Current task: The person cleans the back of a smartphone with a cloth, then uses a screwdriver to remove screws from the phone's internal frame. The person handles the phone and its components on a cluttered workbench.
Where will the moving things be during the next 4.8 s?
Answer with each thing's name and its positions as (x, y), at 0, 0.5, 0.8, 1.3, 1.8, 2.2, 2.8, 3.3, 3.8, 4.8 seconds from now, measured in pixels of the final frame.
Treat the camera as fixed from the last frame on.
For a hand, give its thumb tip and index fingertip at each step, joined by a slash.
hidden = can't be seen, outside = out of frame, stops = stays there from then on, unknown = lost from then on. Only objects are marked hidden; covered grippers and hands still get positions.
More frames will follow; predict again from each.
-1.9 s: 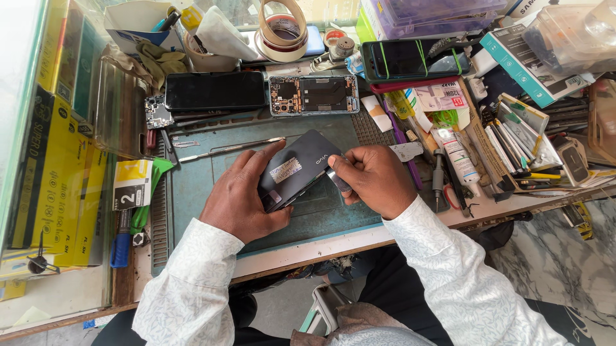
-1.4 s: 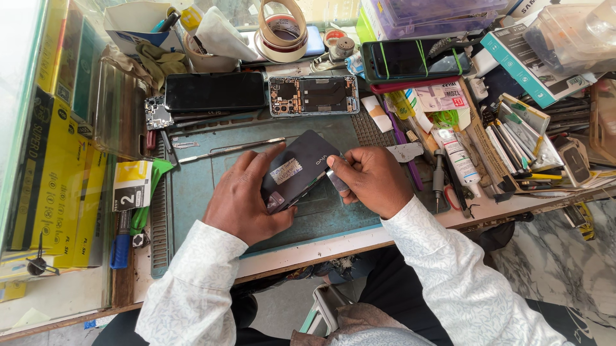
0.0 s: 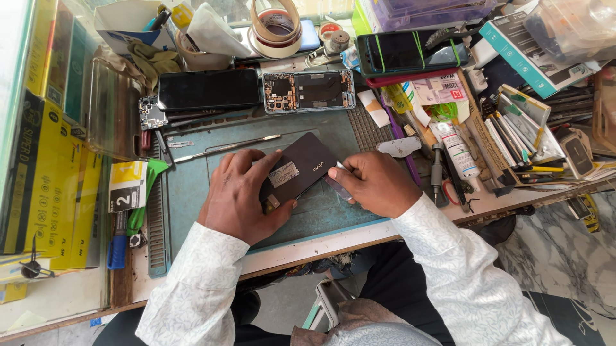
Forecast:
dark vivo phone back cover: (294, 170) (292, 168) (289, 172) (282, 169) (276, 167) (279, 168) (279, 166) (275, 164) (263, 156) (245, 154)
smartphone body with pale battery: (298, 176) (296, 174) (293, 181) (286, 179) stops
flat dark oval pry blade: (340, 185) (326, 191) (328, 190) (322, 193) (305, 200) (304, 206) (308, 202) (298, 221) (342, 195) (371, 168)
left hand: (288, 206)/(276, 154) (290, 201)/(275, 144) (285, 177)/(272, 146) (265, 160)/(262, 157) (258, 158)/(253, 158) (257, 154)/(254, 155) (256, 153)/(253, 153) (251, 153)/(252, 155) (238, 149)/(241, 148) (235, 173)/(219, 159)
right hand: (330, 172)/(346, 190) (331, 194)/(331, 198) (331, 194)/(333, 198) (326, 198)/(329, 203) (309, 204)/(302, 194) (302, 196)/(307, 212) (303, 194)/(308, 209) (292, 213)/(307, 226) (342, 190)/(357, 196) (363, 159)/(376, 141)

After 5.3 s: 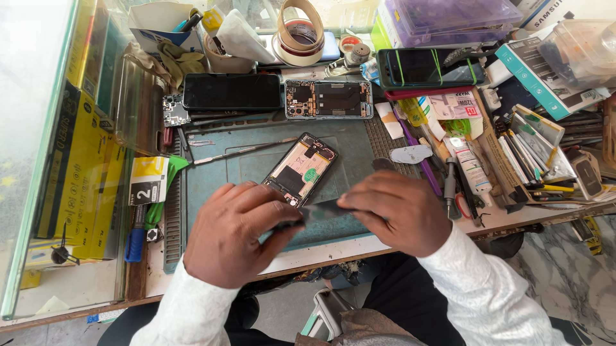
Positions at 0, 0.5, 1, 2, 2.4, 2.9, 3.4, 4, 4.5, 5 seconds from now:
dark vivo phone back cover: (322, 215) (329, 209) (298, 194) (371, 149) (329, 158) (325, 159) (309, 155) stops
smartphone body with pale battery: (299, 171) (299, 171) (299, 171) (293, 201) (303, 213) (310, 211) (310, 211) (304, 207) (313, 191) (325, 203)
gray precision screwdriver: (449, 185) (449, 185) (449, 185) hidden hidden hidden hidden (464, 164) (418, 163) (380, 147)
long metal spudger: (244, 151) (244, 151) (244, 151) (244, 151) (244, 151) (261, 140) (248, 128) (232, 136) stops
left hand: (295, 232)/(294, 213) (308, 258)/(294, 182) (293, 229)/(263, 139) (282, 238)/(275, 178) (279, 247)/(290, 183) (245, 158)/(240, 139) (224, 145)/(220, 141) (279, 237)/(265, 178) (288, 219)/(271, 169) (300, 243)/(280, 180)
right hand: (350, 212)/(343, 200) (386, 203)/(378, 198) (336, 225)/(331, 181) (390, 191)/(398, 146) (353, 186)/(353, 149) (347, 181)/(344, 147) (415, 158)/(415, 143) (455, 180)/(468, 147) (414, 181)/(414, 143) (377, 166)/(379, 146)

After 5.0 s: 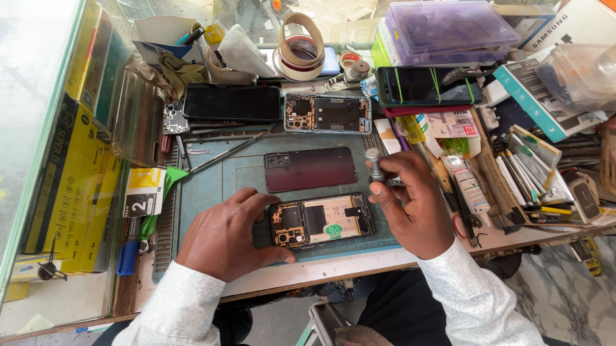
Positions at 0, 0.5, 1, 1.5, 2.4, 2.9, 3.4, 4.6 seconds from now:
smartphone body with pale battery: (321, 221) (316, 218) (317, 218) (314, 221) (305, 224) stops
gray precision screwdriver: (376, 170) (329, 170) (320, 156) (332, 148) (344, 141) (303, 177) (288, 189) (290, 190)
left hand: (294, 263)/(276, 198) (281, 254)/(272, 192) (272, 253)/(264, 192) (269, 252)/(267, 192) (268, 253)/(261, 197) (266, 252)/(259, 194) (275, 253)/(263, 196) (280, 255)/(267, 193)
right hand: (373, 187)/(376, 167) (328, 191)/(333, 153) (321, 180)/(329, 129) (322, 169)/(341, 122) (330, 159)/(346, 114) (304, 203)/(298, 157) (294, 212)/(286, 174) (300, 201)/(279, 179)

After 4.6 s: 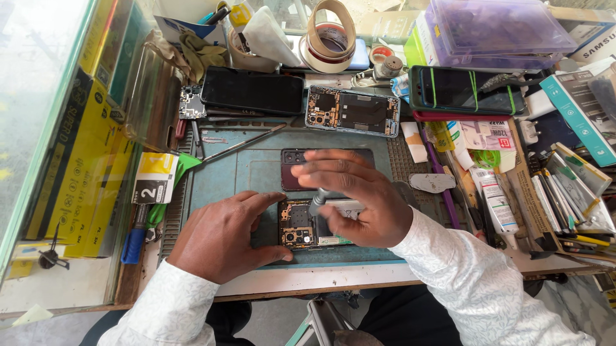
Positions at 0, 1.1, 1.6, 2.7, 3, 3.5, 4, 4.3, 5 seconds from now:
smartphone body with pale battery: (320, 225) (316, 223) (317, 222) (317, 223) (321, 221) (328, 220) (327, 223) (326, 222) (313, 209)
gray precision screwdriver: (319, 200) (319, 197) (317, 199) (315, 195) (326, 184) (347, 146) (356, 145) (361, 145) (340, 201)
left hand: (293, 263)/(285, 193) (292, 260)/(283, 193) (291, 261)/(281, 193) (291, 263)/(281, 194) (291, 262)/(281, 192) (290, 262)/(282, 191) (288, 264)/(280, 193) (284, 261)/(278, 195) (287, 237)/(263, 196)
right hand: (322, 209)/(304, 184) (330, 198)/(308, 179) (334, 201)/(306, 177) (325, 207)/(303, 166) (328, 197)/(320, 148) (342, 154)/(347, 135) (356, 141)/(357, 134) (358, 146)/(357, 148) (331, 236)/(328, 204)

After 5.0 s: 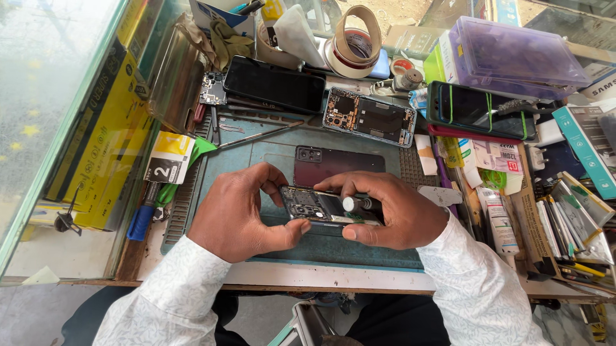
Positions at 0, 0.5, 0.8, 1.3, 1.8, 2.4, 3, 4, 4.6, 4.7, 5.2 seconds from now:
smartphone body with pale battery: (330, 208) (362, 164) (362, 161) (359, 165) (359, 164) (351, 162) (351, 165) (345, 173) stops
left hand: (303, 232)/(280, 189) (341, 178)/(325, 138) (374, 210)/(328, 135) (373, 208)/(321, 126) (374, 210)/(319, 122) (362, 208)/(315, 128) (347, 183)/(333, 145) (379, 225)/(300, 140) (379, 230)/(306, 137) stops
right hand: (347, 236)/(344, 205) (405, 172)/(356, 153) (403, 157)/(360, 139) (404, 162)/(360, 147) (405, 159)/(363, 149) (396, 157)/(352, 151) (398, 158)/(359, 157) (389, 166)/(352, 162) (390, 159)/(349, 155) stops

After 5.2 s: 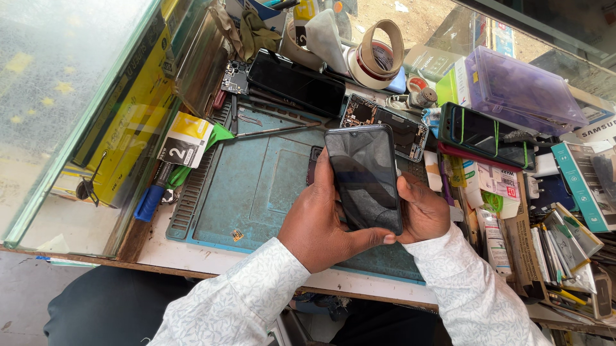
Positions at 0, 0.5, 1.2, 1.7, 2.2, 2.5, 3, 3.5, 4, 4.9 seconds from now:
left hand: (392, 239)/(334, 141) (391, 238)/(334, 142) (391, 239)/(338, 144) (390, 239)/(336, 145) (359, 188)/(345, 149) (349, 174)/(348, 157) (353, 175)/(348, 157) (357, 177)/(349, 161) (354, 198)/(346, 166) (367, 195)/(354, 161)
right hand: (405, 175)/(365, 168) (404, 176)/(365, 172) (404, 179)/(366, 176) (403, 180)/(368, 178) (404, 170)/(366, 168) (398, 175)/(362, 175) (395, 178)/(361, 180) (393, 179)/(359, 180) (397, 177)/(361, 173) (403, 186)/(360, 179)

